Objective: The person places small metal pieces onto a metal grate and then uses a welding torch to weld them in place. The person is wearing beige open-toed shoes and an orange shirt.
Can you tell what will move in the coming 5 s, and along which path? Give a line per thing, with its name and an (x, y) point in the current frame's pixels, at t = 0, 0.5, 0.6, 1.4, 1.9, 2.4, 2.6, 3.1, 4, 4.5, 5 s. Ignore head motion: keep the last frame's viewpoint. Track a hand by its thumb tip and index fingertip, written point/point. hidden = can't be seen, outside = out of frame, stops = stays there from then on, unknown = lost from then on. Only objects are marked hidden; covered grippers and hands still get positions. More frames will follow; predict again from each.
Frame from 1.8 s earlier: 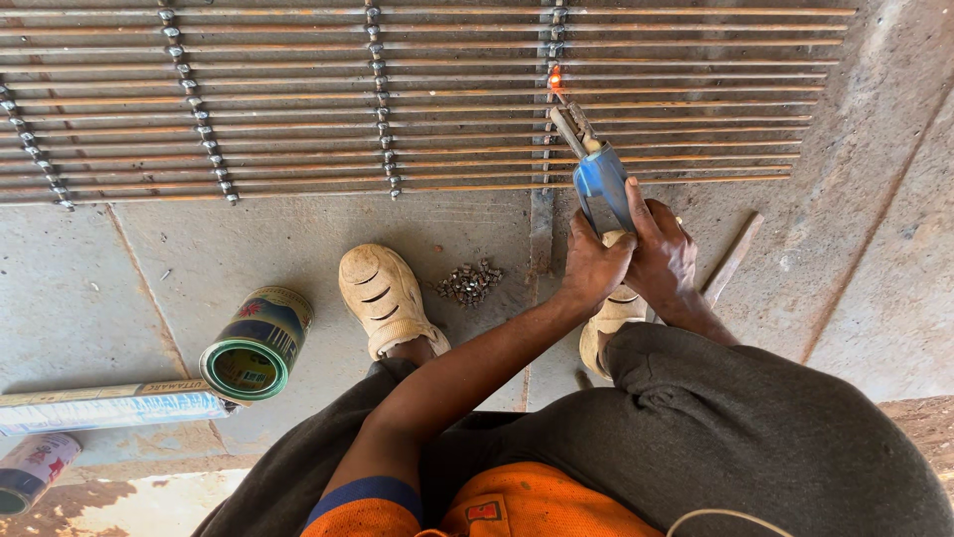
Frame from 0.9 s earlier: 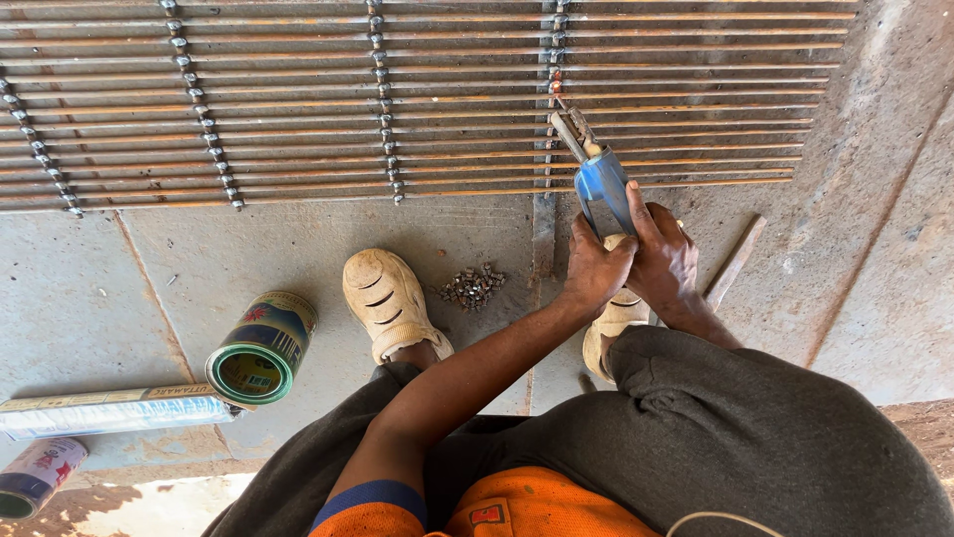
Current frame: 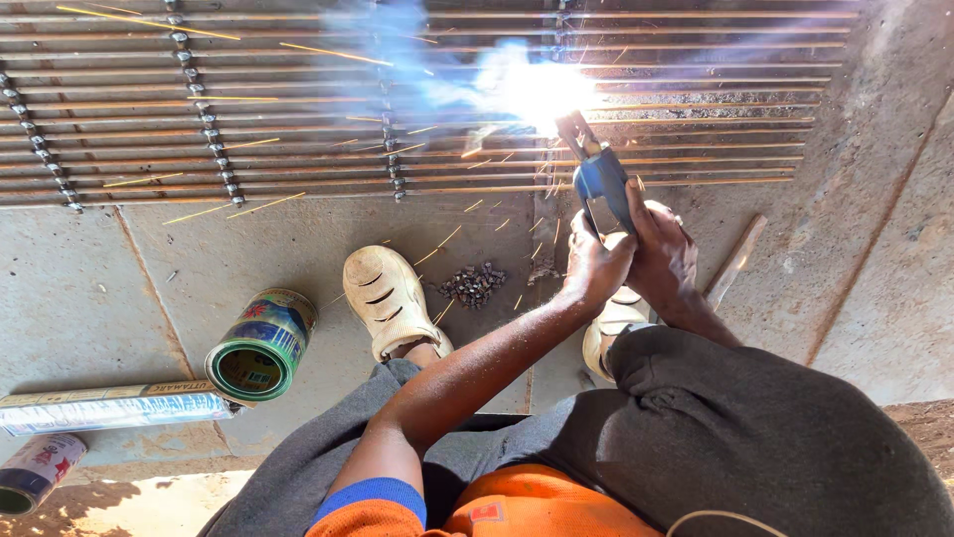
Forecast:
blue welding electrode holder: (601, 182) (599, 179) (599, 180) (610, 197) (603, 195) (602, 192) (602, 191) (600, 192) (601, 195) stops
left hand: (632, 238)/(595, 212) (631, 236)/(598, 210) (630, 234)/(593, 209) (639, 250)/(597, 223) (635, 251)/(591, 223) (633, 252)/(592, 228) (634, 248)/(599, 223) (631, 247)/(598, 222) (631, 251)/(595, 224) (633, 261)/(590, 237) (632, 260)/(588, 235)
right hand: (609, 245)/(636, 181) (609, 243)/(635, 177) (610, 242)/(635, 176) (613, 249)/(644, 192) (611, 252)/(639, 194) (605, 249)/(637, 192) (609, 251)/(637, 194) (612, 250)/(634, 191) (610, 250)/(636, 194) stops

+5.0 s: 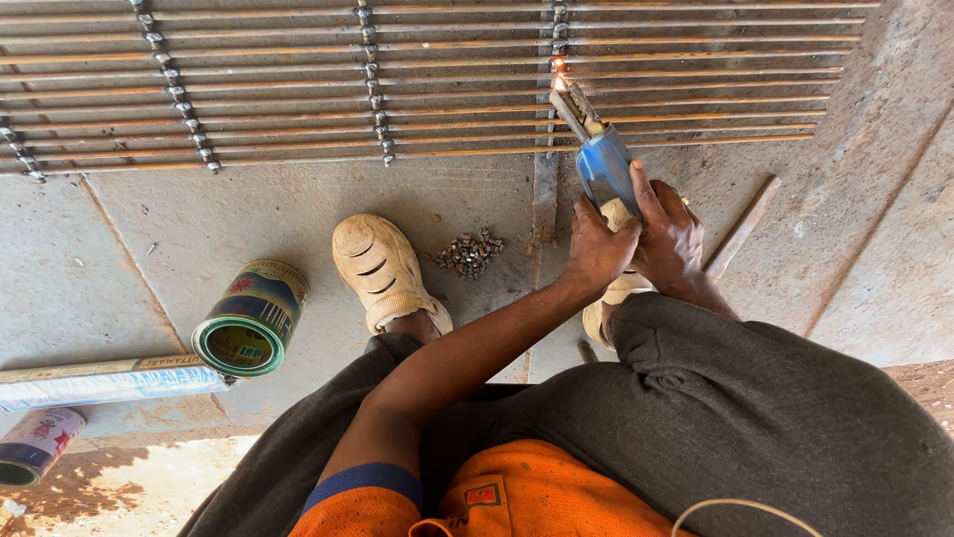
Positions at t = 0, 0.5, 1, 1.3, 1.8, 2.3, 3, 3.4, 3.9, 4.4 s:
left hand: (636, 225)/(590, 198) (635, 219)/(599, 196) (632, 221)/(599, 198) (631, 221)/(593, 197) (643, 231)/(607, 209) (639, 237)/(589, 207) (637, 236)/(586, 205) (635, 232)/(595, 205) (635, 227)/(594, 201) (631, 228)/(586, 203)

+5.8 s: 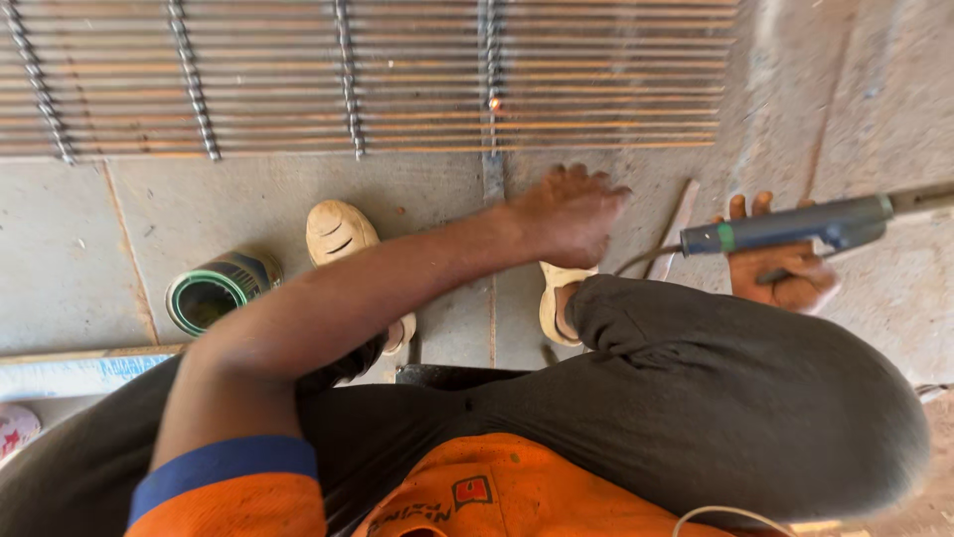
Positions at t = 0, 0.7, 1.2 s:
blue welding electrode holder: (820, 225) outside (691, 124)
left hand: (593, 238)/(611, 204) (194, 151)/(157, 61) (147, 317)/(114, 297)
right hand: (816, 244)/(861, 174) outside (711, 175)/(731, 117)

